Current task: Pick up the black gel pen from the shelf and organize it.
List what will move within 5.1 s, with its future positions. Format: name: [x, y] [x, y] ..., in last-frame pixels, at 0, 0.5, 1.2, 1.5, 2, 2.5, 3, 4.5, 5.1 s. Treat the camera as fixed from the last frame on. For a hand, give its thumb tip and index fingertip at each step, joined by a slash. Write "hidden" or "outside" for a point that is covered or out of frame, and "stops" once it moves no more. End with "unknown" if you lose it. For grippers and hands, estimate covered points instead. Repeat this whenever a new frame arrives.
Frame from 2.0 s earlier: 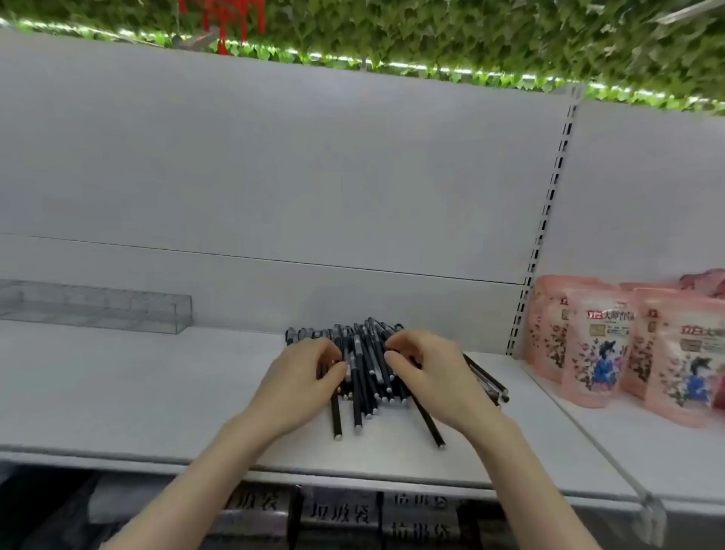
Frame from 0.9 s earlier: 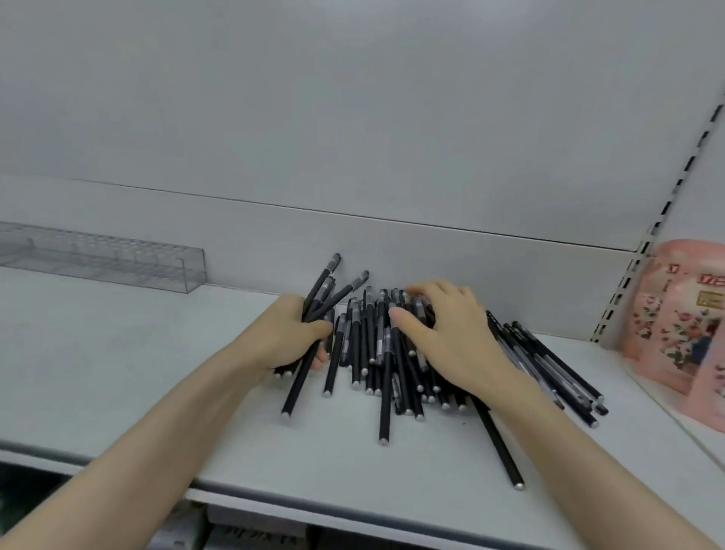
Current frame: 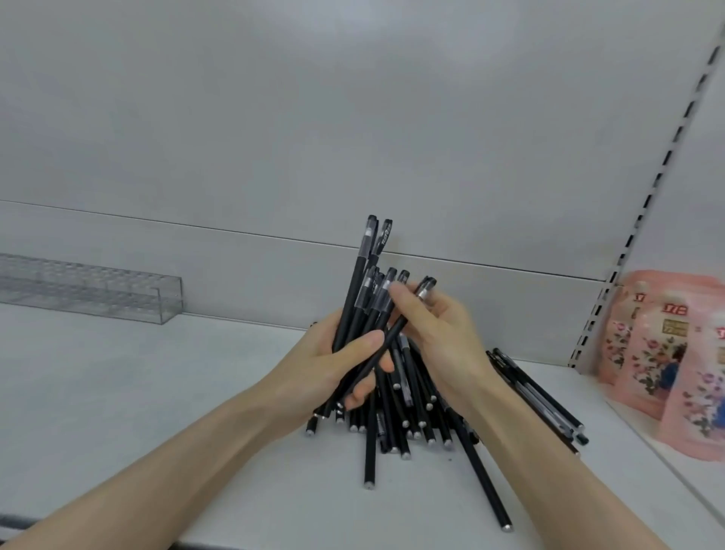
bunch of black gel pens: [365, 318] [383, 335] [397, 333] [396, 334] [403, 325] [399, 322] [422, 316] [419, 328] [363, 365]
left hand: [385, 330]/[390, 338] [396, 346]/[408, 372] [393, 345]/[397, 385] [392, 336]/[390, 387] [398, 355]/[369, 389] [321, 360]/[315, 357] [340, 367]/[307, 358] [371, 320]/[394, 312] [353, 378]/[322, 412]
right hand: [392, 283]/[378, 297] [395, 286]/[367, 290] [405, 284]/[381, 282] [391, 292]/[368, 283] [392, 291]/[372, 282] [361, 286]/[383, 302] [383, 285]/[395, 292] [382, 300]/[375, 293] [329, 330]/[317, 329]

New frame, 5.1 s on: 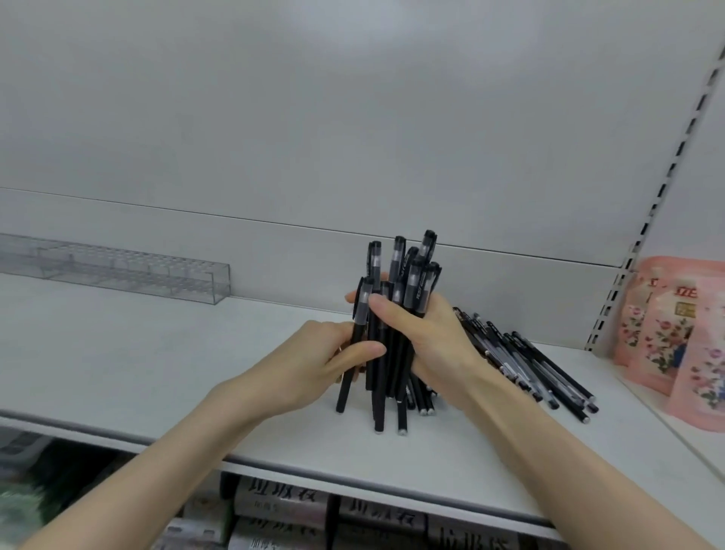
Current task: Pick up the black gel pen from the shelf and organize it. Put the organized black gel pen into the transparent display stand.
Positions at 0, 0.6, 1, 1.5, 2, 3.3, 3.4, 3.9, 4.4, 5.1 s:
bunch of black gel pens: [393, 329] [358, 344] [358, 342] [314, 333] outside outside outside outside stops
left hand: [385, 338]/[359, 368] [392, 296]/[383, 250] [402, 313]/[394, 272] [340, 278]/[330, 255] outside outside outside outside outside outside
right hand: [365, 298]/[355, 299] [320, 348]/[325, 341] [316, 373]/[330, 367] [275, 353]/[301, 361] outside outside outside outside outside outside

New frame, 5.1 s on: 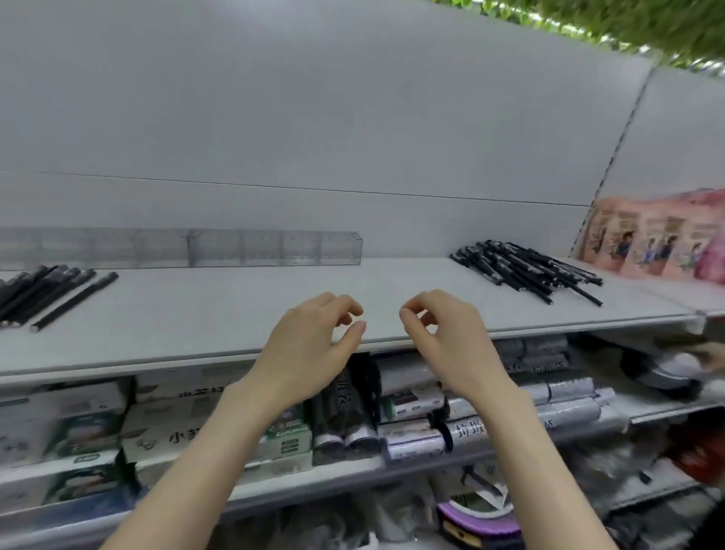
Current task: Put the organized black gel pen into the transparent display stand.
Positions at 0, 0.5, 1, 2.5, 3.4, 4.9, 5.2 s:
bunch of black gel pens: hidden hidden hidden [535, 228] [546, 230] [553, 237] [553, 239]
left hand: [366, 317]/[365, 310] [496, 269]/[489, 263] [522, 261]/[484, 256] [540, 230]/[544, 237] [552, 235]/[552, 246] [537, 240]/[537, 254] [537, 235]/[527, 253]
right hand: [403, 307]/[399, 314] [528, 262]/[523, 268] [525, 251]/[517, 243] [542, 221]/[539, 230] [551, 214]/[537, 221] stops

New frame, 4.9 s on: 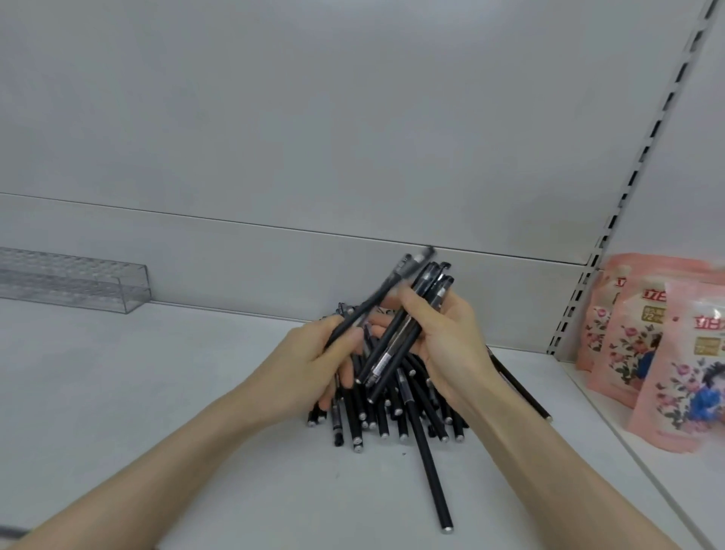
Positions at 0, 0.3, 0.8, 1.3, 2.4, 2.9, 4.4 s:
bunch of black gel pens: [406, 323] [420, 325] [421, 323] [423, 321] [448, 316] [448, 321] [479, 348]
gel pen with clear barrel: hidden [354, 332] [367, 352] [360, 381] [436, 444] [436, 444] hidden
left hand: [361, 326]/[356, 353] [352, 316]/[330, 348] [363, 319]/[343, 354] [380, 337]/[381, 345] [316, 325]/[307, 329] [393, 394]/[394, 365] [429, 336]/[372, 303]
right hand: [399, 286]/[391, 288] [412, 280]/[405, 285] [414, 266]/[411, 288] [404, 278]/[398, 273] [455, 270]/[442, 270] [452, 267]/[435, 271] [448, 305]/[446, 319]

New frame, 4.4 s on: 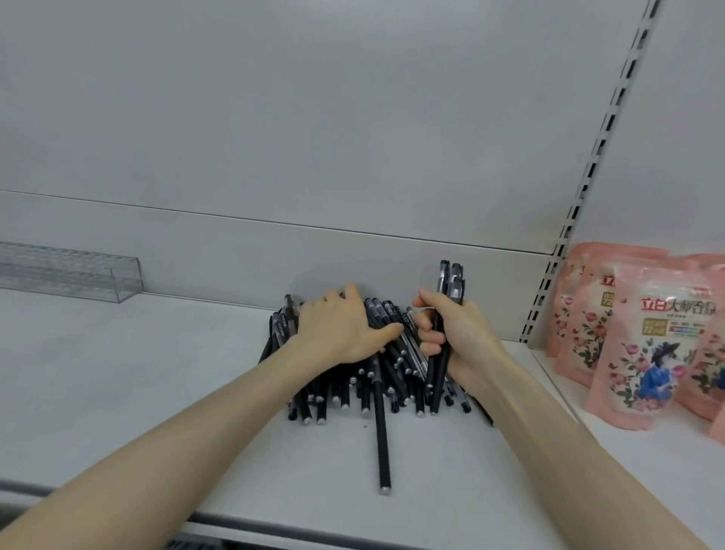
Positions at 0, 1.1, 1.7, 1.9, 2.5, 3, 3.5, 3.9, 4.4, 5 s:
bunch of black gel pens: [444, 331] [447, 311] [455, 308] [440, 310] [458, 311] [431, 329] [433, 324] [437, 318] [452, 315] [450, 312]
left hand: [401, 321]/[350, 292] [378, 281]/[393, 278] [398, 301]/[406, 325] [400, 295]/[410, 324] [375, 314]/[349, 319] [375, 344]/[344, 339] [336, 304]/[332, 316] [392, 301]/[405, 287] [394, 305]/[400, 290] [392, 296]/[377, 326]
right hand: [416, 291]/[413, 304] [434, 263]/[423, 287] [443, 259]/[436, 277] [423, 263]/[414, 282] [443, 264]/[432, 277] [401, 289]/[402, 310] [400, 292]/[405, 305] [409, 278]/[400, 283] [432, 274]/[438, 278] [430, 268]/[432, 273]

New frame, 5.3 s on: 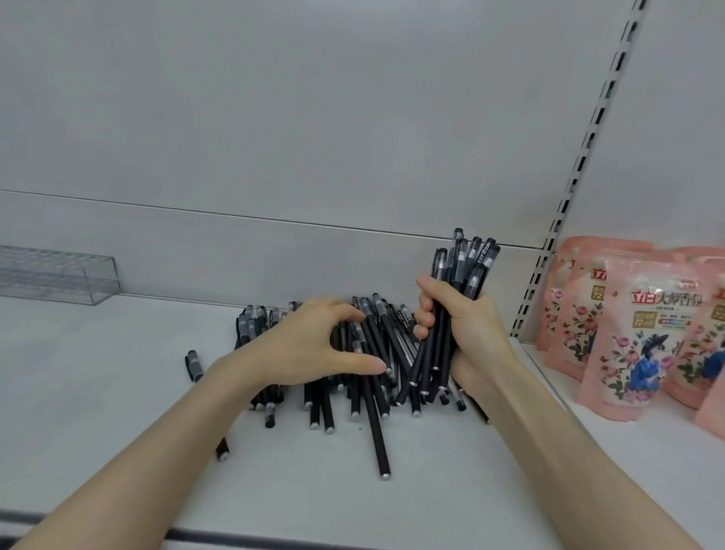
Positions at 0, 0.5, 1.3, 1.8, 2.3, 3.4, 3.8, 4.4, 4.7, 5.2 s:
bunch of black gel pens: [446, 318] [429, 330] [378, 336] [372, 361] [418, 325] [405, 339] [423, 321] [421, 326] [420, 324] [374, 368]
left hand: [385, 363]/[371, 314] [367, 335]/[365, 291] [418, 293]/[417, 223] [419, 323]/[417, 288] [346, 351]/[316, 335] [321, 345]/[308, 341] [381, 333]/[377, 318] [382, 327]/[386, 319] [368, 295]/[380, 300] [421, 352]/[421, 283]
right hand: [413, 275]/[427, 288] [386, 298]/[396, 297] [331, 344]/[328, 310] [325, 380]/[334, 382] [371, 328]/[396, 340] [360, 337]/[372, 341] [378, 306]/[385, 320] [379, 313]/[383, 318] [378, 315]/[365, 323] [325, 397]/[320, 386]

